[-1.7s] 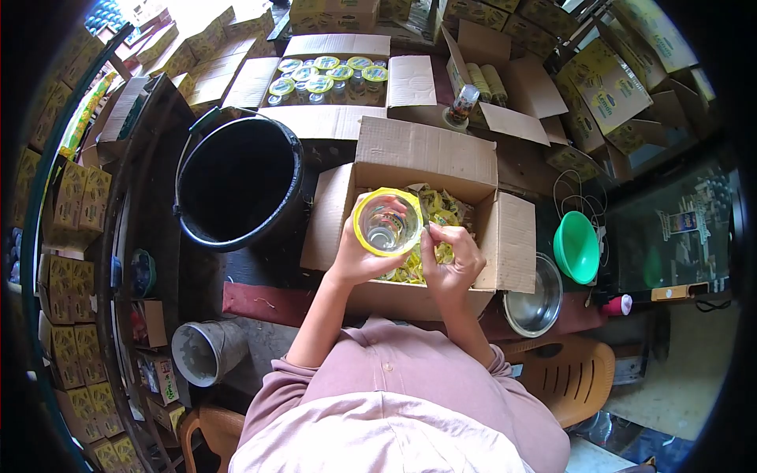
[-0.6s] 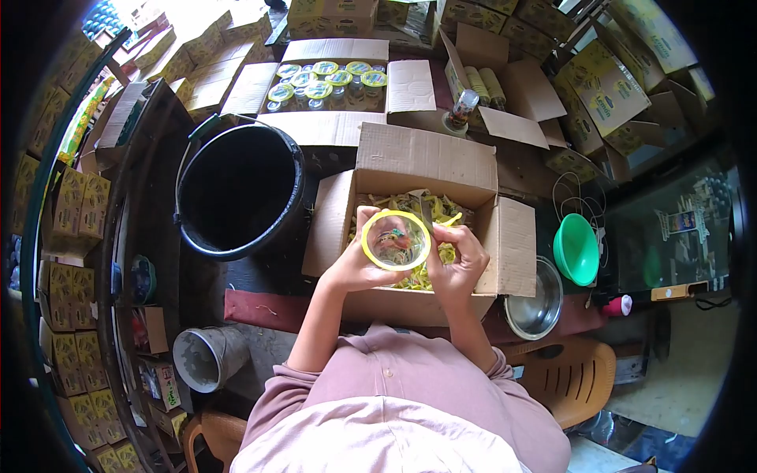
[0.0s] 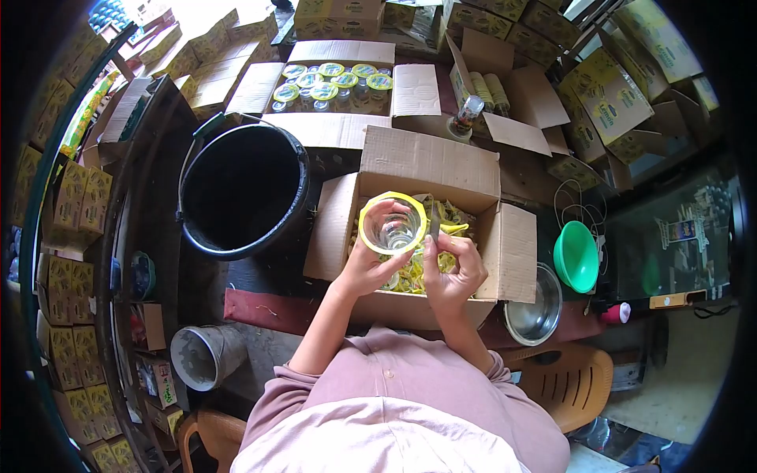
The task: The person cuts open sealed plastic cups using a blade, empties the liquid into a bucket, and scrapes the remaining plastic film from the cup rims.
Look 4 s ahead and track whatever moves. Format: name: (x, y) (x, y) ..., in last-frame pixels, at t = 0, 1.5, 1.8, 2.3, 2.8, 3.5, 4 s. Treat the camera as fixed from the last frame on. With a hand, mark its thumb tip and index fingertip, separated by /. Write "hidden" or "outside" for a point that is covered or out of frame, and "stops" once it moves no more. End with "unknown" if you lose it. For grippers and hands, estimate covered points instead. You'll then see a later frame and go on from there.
clear plastic cup with yellow rim: (393, 227) (389, 228) (392, 231) (396, 237) (400, 241) (391, 239) (394, 238)
left hand: (410, 252)/(394, 202) (402, 252)/(389, 204) (401, 259)/(391, 210) (399, 265)/(395, 216) (404, 269)/(401, 222) (412, 267)/(402, 214) (412, 266)/(399, 212)

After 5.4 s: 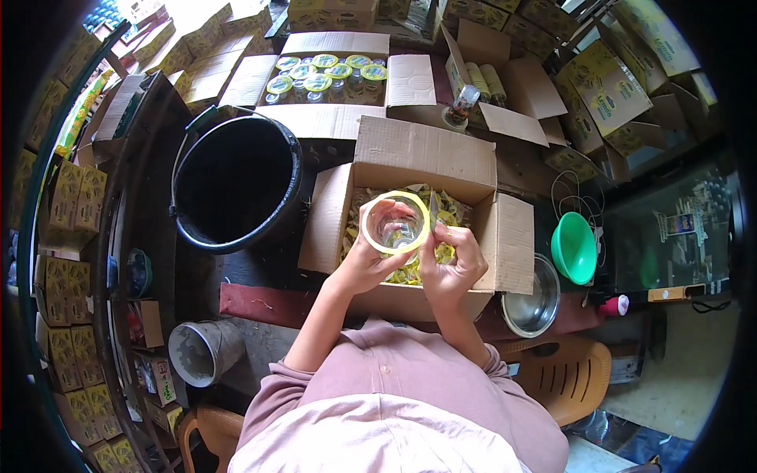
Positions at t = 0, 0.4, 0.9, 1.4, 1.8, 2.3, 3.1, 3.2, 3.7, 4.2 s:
left hand: (412, 254)/(395, 201) (408, 255)/(398, 203) (407, 251)/(387, 197) (404, 259)/(400, 208) (407, 260)/(395, 201) (412, 263)/(398, 203) (411, 268)/(406, 219) (410, 267)/(405, 216) (411, 271)/(409, 217) (397, 253)/(399, 208)

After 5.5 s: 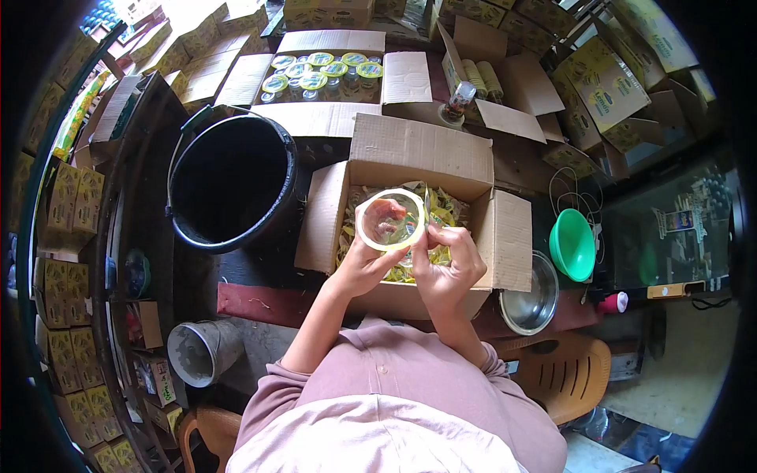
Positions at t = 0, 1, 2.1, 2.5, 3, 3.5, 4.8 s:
clear plastic cup with yellow rim: (390, 222) (386, 223) (397, 241) (392, 229) (386, 219) (392, 223) (392, 231)
left hand: (405, 250)/(392, 203) (392, 252)/(382, 198) (412, 270)/(405, 219) (412, 258)/(388, 203) (411, 242)/(384, 194) (416, 249)/(394, 201) (407, 258)/(395, 207)

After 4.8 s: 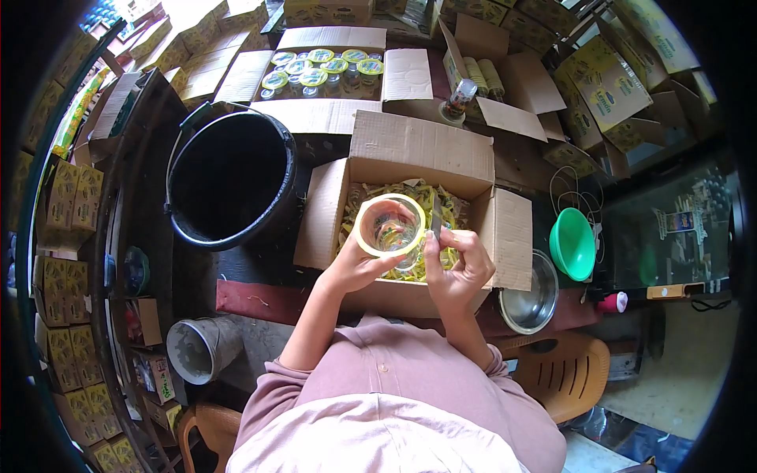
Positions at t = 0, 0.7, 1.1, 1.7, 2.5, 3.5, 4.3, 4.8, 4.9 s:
metal cutter blade: (436, 219) (430, 209) (429, 223) (427, 224) (411, 226) (405, 222) (403, 222) (429, 209) (442, 200)
left hand: (407, 256)/(395, 205) (405, 269)/(406, 216) (408, 259)/(399, 204) (407, 252)/(394, 200) (403, 237)/(374, 193) stops
right hand: (431, 238)/(440, 236) (426, 231)/(435, 227) (425, 244)/(434, 242) (422, 244)/(429, 241) (425, 239)/(428, 237) (422, 238)/(424, 230) (421, 238)/(422, 229) (434, 217)/(436, 210) (444, 212)/(448, 207)

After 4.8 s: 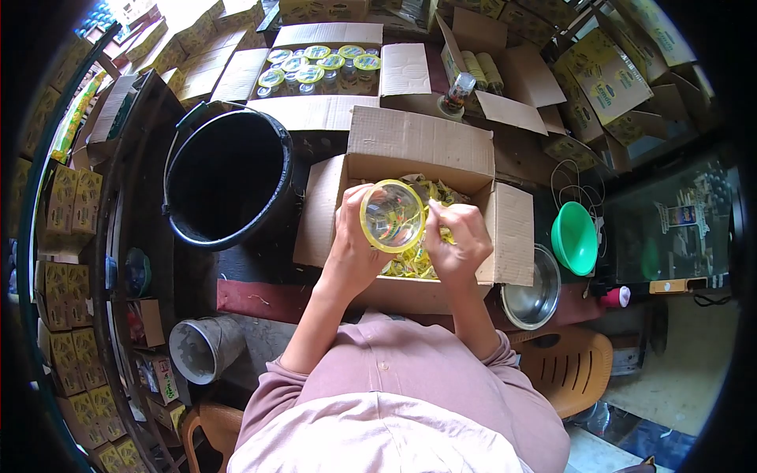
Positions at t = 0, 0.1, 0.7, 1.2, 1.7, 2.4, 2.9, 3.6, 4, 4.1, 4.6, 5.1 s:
clear plastic cup with yellow rim: (392, 216) (386, 213) (390, 211) (392, 221) (389, 217) (392, 226) (363, 215) (233, 172) (228, 174) (227, 176) (247, 170) (241, 170)
metal cutter blade: (427, 205) (441, 195) (426, 203) (434, 199) (429, 209) (437, 195) (451, 218) (469, 260) (492, 279) (498, 285) (507, 269) (503, 238)
left hand: (402, 234)/(379, 190) (403, 235)/(375, 189) (407, 237)/(384, 187) (411, 246)/(393, 194) (407, 243)/(390, 193) (404, 251)/(396, 199) (372, 228)/(364, 183) (214, 179)/(220, 163) (215, 185)/(225, 163) (214, 188)/(225, 164) (228, 181)/(243, 156) (222, 178)/(234, 160)
right hand: (433, 213)/(435, 206) (443, 207)/(447, 203) (423, 222)/(430, 216) (429, 220)/(437, 216) (423, 231)/(432, 227) (432, 215)/(441, 211) (452, 237)/(455, 203) (468, 266)/(489, 237) (495, 284)/(495, 275) (500, 289)/(499, 278) (505, 272)/(527, 259) (498, 238)/(527, 227)

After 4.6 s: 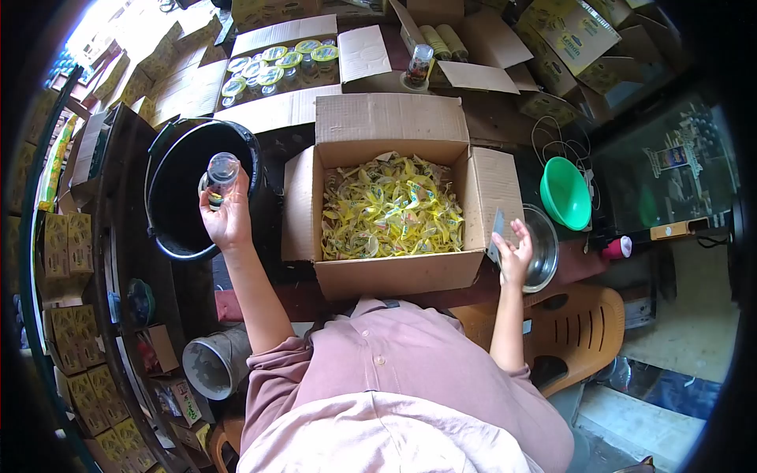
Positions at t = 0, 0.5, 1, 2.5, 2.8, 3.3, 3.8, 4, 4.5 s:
clear plastic cup with yellow rim: (220, 179) (212, 180) (212, 179) (422, 60) stops
metal cutter blade: (497, 233) (488, 202) stops
sealed drink cup with yellow lid: (324, 56) (324, 56) (324, 56) (324, 56) (324, 56) (324, 56) (323, 59) (318, 64) (267, 198)
left hand: (202, 193)/(213, 166) (197, 191)/(205, 171) (197, 194)/(213, 169) (196, 201)/(179, 194) (198, 200)/(181, 193) (205, 200)/(190, 191) (206, 201)/(193, 193) (206, 201)/(192, 192) (300, 223)/(256, 177)
right hand: (494, 236)/(516, 219) (483, 203)/(510, 187) (210, 198)/(206, 153) (406, 78)/(429, 56) (405, 80)/(424, 61) (346, 54)/(349, 38) (322, 75)/(320, 57) (318, 77)/(317, 62) (269, 221)/(257, 179)

